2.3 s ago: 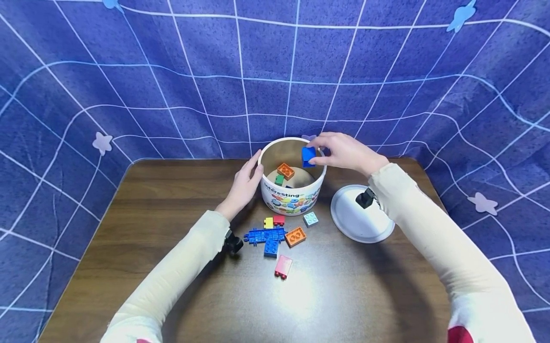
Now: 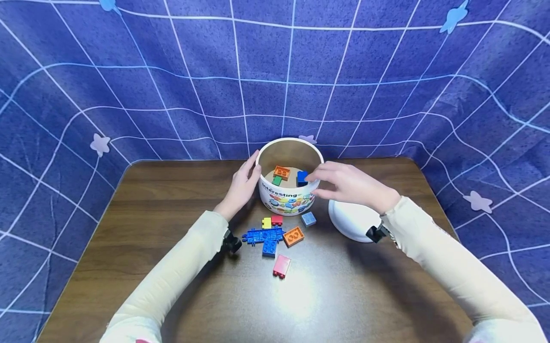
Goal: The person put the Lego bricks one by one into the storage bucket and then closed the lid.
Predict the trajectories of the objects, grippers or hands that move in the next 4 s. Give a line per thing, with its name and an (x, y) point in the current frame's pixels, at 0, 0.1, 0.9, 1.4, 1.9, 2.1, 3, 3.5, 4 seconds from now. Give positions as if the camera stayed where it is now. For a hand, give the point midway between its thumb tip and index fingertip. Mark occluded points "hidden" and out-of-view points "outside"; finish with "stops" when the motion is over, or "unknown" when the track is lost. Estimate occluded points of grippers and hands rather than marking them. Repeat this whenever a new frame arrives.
flat orange Lego brick: (293, 236) (293, 236) (293, 236) (293, 236) (293, 237) (293, 237) (296, 235) (301, 227) (302, 214)
right hand: (304, 189) (304, 194) (295, 225) (292, 233) (289, 236) (288, 235) (292, 234) (298, 227) (299, 214)

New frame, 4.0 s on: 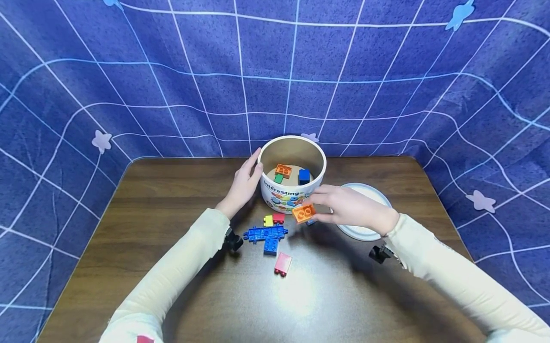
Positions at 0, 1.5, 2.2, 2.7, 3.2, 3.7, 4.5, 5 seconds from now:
flat orange Lego brick: (304, 212) (301, 157) (297, 153) hidden hidden hidden hidden hidden
right hand: (301, 213) (298, 157) (295, 153) (299, 158) (304, 171) (308, 188) (307, 215) (304, 217)

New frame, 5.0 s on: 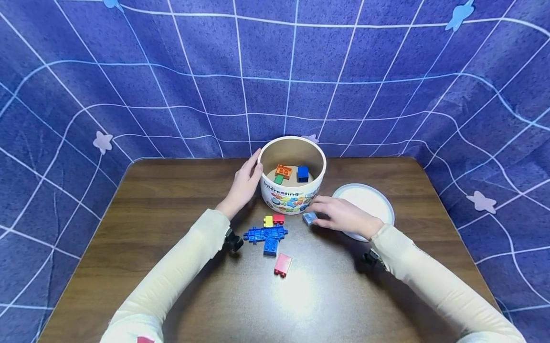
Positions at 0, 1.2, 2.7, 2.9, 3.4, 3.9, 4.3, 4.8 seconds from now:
light blue Lego brick: (309, 218) (309, 220) (308, 212) (309, 207) (310, 188) (305, 168) (301, 157) (294, 150)
right hand: (304, 217) (305, 220) (304, 213) (305, 207) (307, 188) (302, 169) (297, 157) (290, 150)

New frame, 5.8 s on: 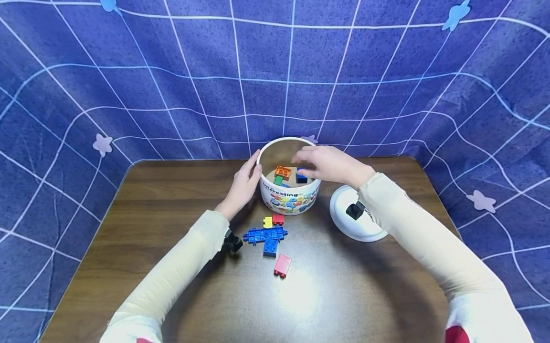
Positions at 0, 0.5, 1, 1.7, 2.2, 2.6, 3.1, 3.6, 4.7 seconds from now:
tall red Lego brick: (282, 266) (282, 266) (282, 266) (282, 266) (282, 266) (282, 265) (292, 257) (301, 230) (329, 268)
right hand: (290, 168) (291, 183) (292, 196) (285, 232) (278, 257) (278, 263) (289, 255) (298, 229) (304, 188)

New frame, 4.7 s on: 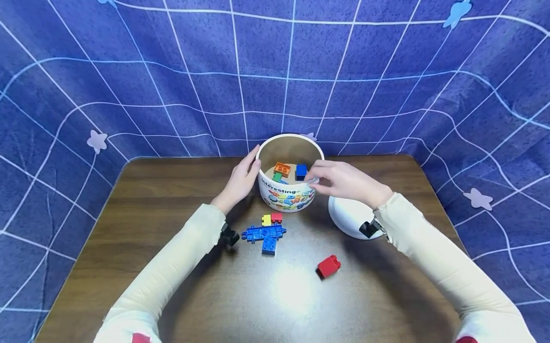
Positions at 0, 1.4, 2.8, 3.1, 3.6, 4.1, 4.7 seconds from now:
tall red Lego brick: (328, 267) (340, 298) (326, 267) (324, 255) (321, 216) (316, 160) (295, 182)
right hand: (303, 186) (324, 291) (317, 268) (316, 256) (312, 217) (308, 162) (297, 148)

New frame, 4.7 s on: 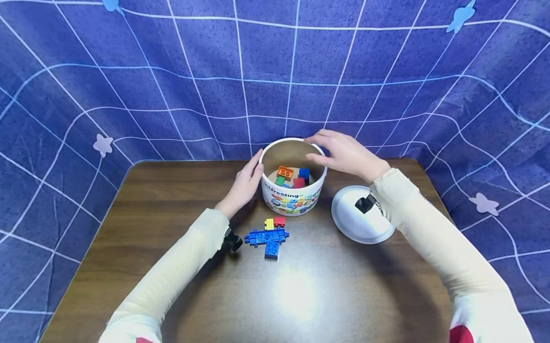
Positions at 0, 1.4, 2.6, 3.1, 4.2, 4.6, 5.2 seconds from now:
blue Lego brick: (272, 251) (272, 251) (272, 249) (271, 242) (280, 159) (289, 151) (293, 180)
left hand: (256, 157) (252, 181) (266, 248) (266, 241) (272, 157) (281, 148) (279, 155)
right hand: (299, 152) (313, 164) stops

